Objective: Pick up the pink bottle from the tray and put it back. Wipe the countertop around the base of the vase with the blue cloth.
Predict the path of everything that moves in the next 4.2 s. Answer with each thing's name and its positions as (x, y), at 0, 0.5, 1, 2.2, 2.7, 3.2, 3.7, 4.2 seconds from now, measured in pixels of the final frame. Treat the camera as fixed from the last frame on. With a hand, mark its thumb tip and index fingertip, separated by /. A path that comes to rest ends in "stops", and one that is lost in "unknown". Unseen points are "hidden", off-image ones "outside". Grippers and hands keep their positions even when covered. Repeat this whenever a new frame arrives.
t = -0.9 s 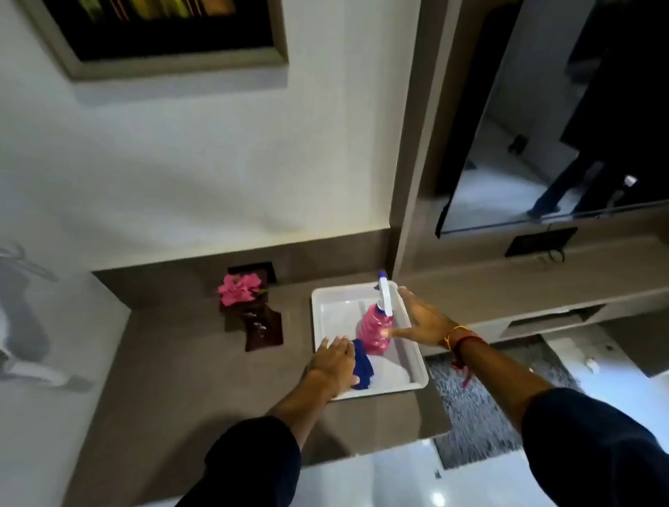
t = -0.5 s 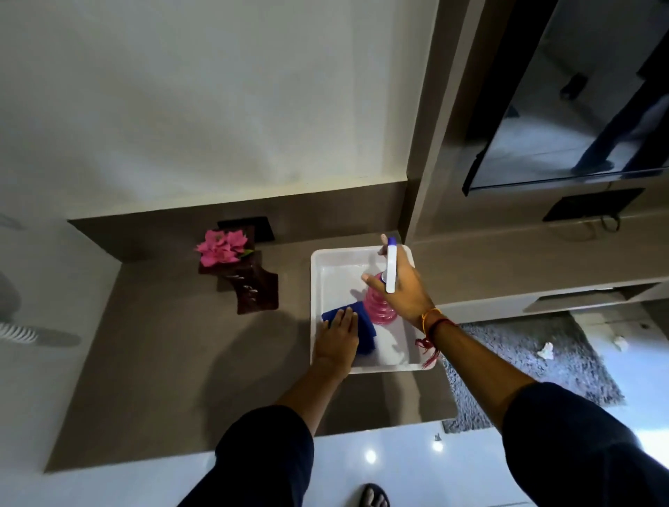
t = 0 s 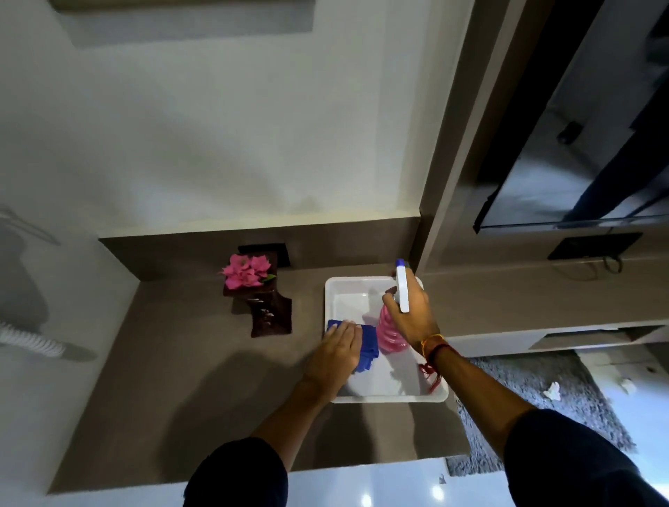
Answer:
pink spray bottle: (393, 324) (294, 422) (310, 404) (399, 335) stops
blue cloth: (359, 344) (246, 385) (248, 387) (292, 350) (251, 363) (220, 344) (237, 304) (263, 311)
left hand: (346, 376)/(354, 338) (237, 406)/(239, 365) (234, 407)/(239, 369) (274, 364)/(279, 327) (238, 385)/(235, 345) (218, 359)/(209, 353) (260, 310)/(232, 310) (296, 335)/(270, 327)
right hand: (386, 292)/(390, 276) (265, 355)/(268, 368) (283, 336)/(284, 338) (350, 311)/(350, 238) (260, 287)/(263, 248) stops

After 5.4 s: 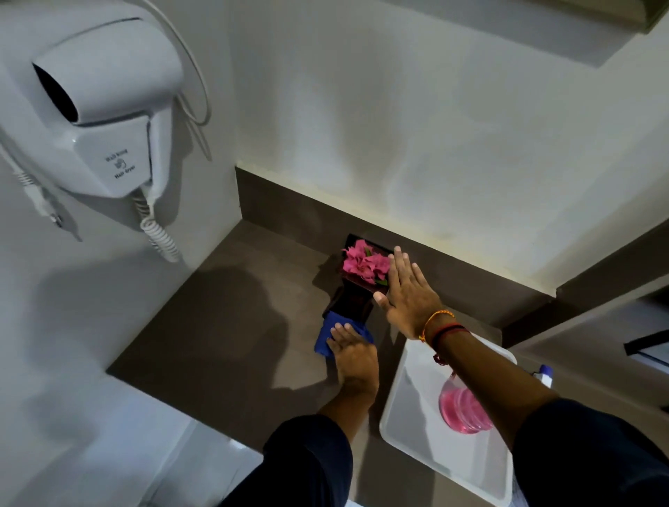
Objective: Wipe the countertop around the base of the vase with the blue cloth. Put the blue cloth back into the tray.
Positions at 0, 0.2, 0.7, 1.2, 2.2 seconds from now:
blue cloth: (337, 332) (336, 337) (331, 296) (325, 325) (439, 399)
left hand: (357, 350)/(342, 324) (348, 352)/(344, 329) (331, 318)/(327, 296) (342, 338)/(330, 319) (422, 411)/(444, 383)
right hand: (376, 290)/(393, 254) (377, 290)/(393, 254) (376, 290)/(392, 254) (376, 290)/(392, 254) (451, 417)/(448, 409)

